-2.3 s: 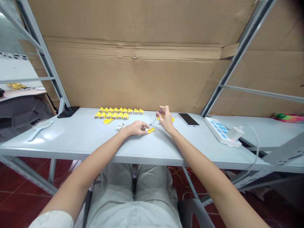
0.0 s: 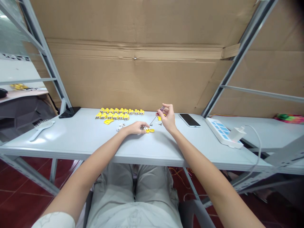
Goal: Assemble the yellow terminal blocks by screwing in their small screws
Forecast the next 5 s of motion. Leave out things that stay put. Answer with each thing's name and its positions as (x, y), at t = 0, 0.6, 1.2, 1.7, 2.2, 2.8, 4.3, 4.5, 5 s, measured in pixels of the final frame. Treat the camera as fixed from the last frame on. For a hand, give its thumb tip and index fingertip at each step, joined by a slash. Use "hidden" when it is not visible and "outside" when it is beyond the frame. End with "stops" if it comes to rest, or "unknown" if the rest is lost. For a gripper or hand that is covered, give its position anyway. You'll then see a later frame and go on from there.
red-handled screwdriver: (156, 116) (156, 116) (154, 117) (152, 118) (151, 119) (150, 119) (153, 118) stops
right hand: (158, 110)/(163, 106) (157, 110)/(162, 106) (153, 114)/(156, 109) (151, 116)/(152, 111) (150, 117)/(150, 113) (149, 118)/(149, 113) (152, 113)/(157, 111) stops

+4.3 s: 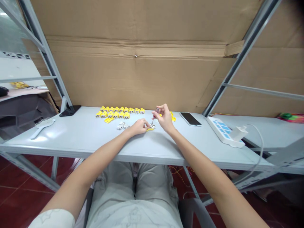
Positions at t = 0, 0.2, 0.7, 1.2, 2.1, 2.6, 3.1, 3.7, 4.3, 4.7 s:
red-handled screwdriver: (154, 117) (154, 116) (153, 116) (153, 117) (154, 117) (155, 117) (156, 116) (156, 116) (158, 116) (169, 121)
left hand: (147, 128)/(150, 128) (146, 128)/(150, 129) (144, 126)/(153, 126) (148, 128)/(148, 127) (149, 131)/(149, 127) (151, 133)/(150, 128) (153, 133)/(153, 129) (153, 133)/(153, 128) (153, 133)/(152, 128) (121, 112)/(120, 110)
right hand: (153, 112)/(157, 109) (155, 111)/(157, 108) (154, 112)/(155, 108) (152, 112)/(153, 108) (155, 111)/(153, 106) (153, 112)/(155, 107) (156, 110)/(157, 106) (156, 110)/(156, 106) (157, 110)/(162, 108) (164, 113)/(164, 112)

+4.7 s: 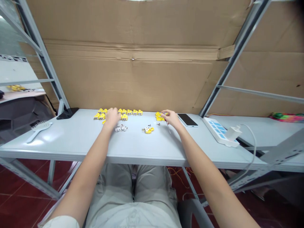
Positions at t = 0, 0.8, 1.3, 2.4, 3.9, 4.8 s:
red-handled screwdriver: (166, 122) (169, 127) hidden hidden (167, 126) (167, 114)
yellow terminal block cover: (104, 122) (132, 124) (148, 125) (149, 129) stops
left hand: (120, 114)/(118, 112) (117, 117)/(113, 117) (148, 127)/(149, 123) (147, 133)/(148, 125) (149, 131)/(147, 128) (149, 135)/(148, 129)
right hand: (162, 115)/(161, 114) (163, 126)/(164, 125) (148, 120)/(151, 125) (152, 129)/(148, 129) (163, 122)/(164, 119) (168, 111)/(170, 107)

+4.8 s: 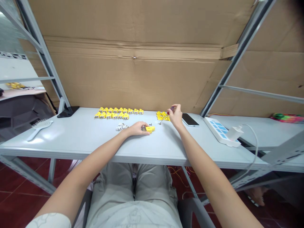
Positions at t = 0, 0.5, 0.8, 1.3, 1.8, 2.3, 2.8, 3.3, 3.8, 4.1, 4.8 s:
red-handled screwdriver: (168, 113) (167, 113) (166, 111) (157, 116) (156, 116) (159, 118) (158, 117) (159, 116) (162, 115) (160, 115) (154, 118)
yellow terminal block with white insert: (150, 129) (150, 129) (149, 129) (149, 129) (151, 131) (151, 131) (151, 131) (151, 131) (151, 134) stops
yellow terminal block cover: (150, 128) (150, 128) (149, 128) (149, 128) (151, 130) (151, 130) (151, 130) (151, 129) (151, 133) stops
left hand: (150, 134)/(149, 128) (150, 134)/(149, 128) (150, 133)/(149, 128) (150, 134)/(149, 128) (151, 135)/(151, 130) (151, 135)/(151, 130) (151, 136)/(151, 129) (151, 136)/(151, 130) (150, 138)/(150, 133) (147, 141)/(150, 136) (147, 141)/(149, 136)
right hand: (169, 110)/(171, 107) (168, 110)/(171, 106) (167, 107)/(173, 105) (158, 110)/(163, 108) (155, 111)/(159, 107) (158, 112)/(163, 110) (158, 113)/(162, 111) (158, 111)/(163, 109) (162, 109)/(167, 107) (160, 109)/(165, 107) (153, 113)/(158, 110)

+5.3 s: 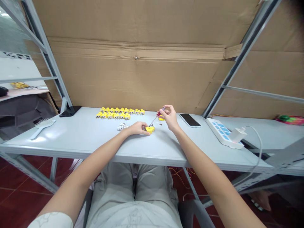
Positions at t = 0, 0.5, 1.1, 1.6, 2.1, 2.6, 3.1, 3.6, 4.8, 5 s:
right hand: (159, 109)/(164, 108) (158, 110)/(163, 109) (158, 110)/(163, 110) (152, 111)/(153, 107) (152, 110)/(154, 108) (152, 111)/(156, 108) (152, 111)/(156, 109) (152, 111)/(157, 109) (153, 112)/(157, 108) (154, 111)/(155, 107)

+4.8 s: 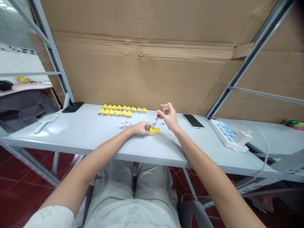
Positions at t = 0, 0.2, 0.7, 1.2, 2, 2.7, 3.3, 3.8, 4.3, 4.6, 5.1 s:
red-handled screwdriver: (158, 117) (157, 116) (159, 116) (158, 116) (159, 116) (167, 113) (177, 121) (179, 123) (180, 126) stops
yellow terminal block with white insert: (154, 131) (154, 131) (155, 132) (155, 132) (155, 132) (139, 119) (134, 113) stops
yellow terminal block cover: (154, 130) (154, 130) (155, 131) (155, 130) (155, 130) (139, 117) (134, 113) stops
yellow housing half: hidden hidden hidden hidden hidden hidden hidden (163, 118) (163, 117) (153, 120) (149, 128)
left hand: (152, 135)/(154, 129) (152, 135)/(154, 129) (152, 136)/(154, 130) (153, 136)/(154, 130) (153, 137)/(154, 131) (142, 122)/(137, 117) (140, 121)/(137, 117) (141, 121)/(139, 117) (140, 118)/(140, 118) (129, 115)/(132, 116) (131, 126)/(131, 124)
right hand: (156, 111)/(160, 107) (157, 110)/(158, 106) (156, 111)/(161, 108) (154, 112)/(160, 108) (154, 111)/(160, 109) (167, 106)/(173, 105) (174, 121)/(173, 118) (166, 117)/(163, 116) (165, 116)/(163, 117) (153, 119)/(153, 120) (149, 125)/(148, 127)

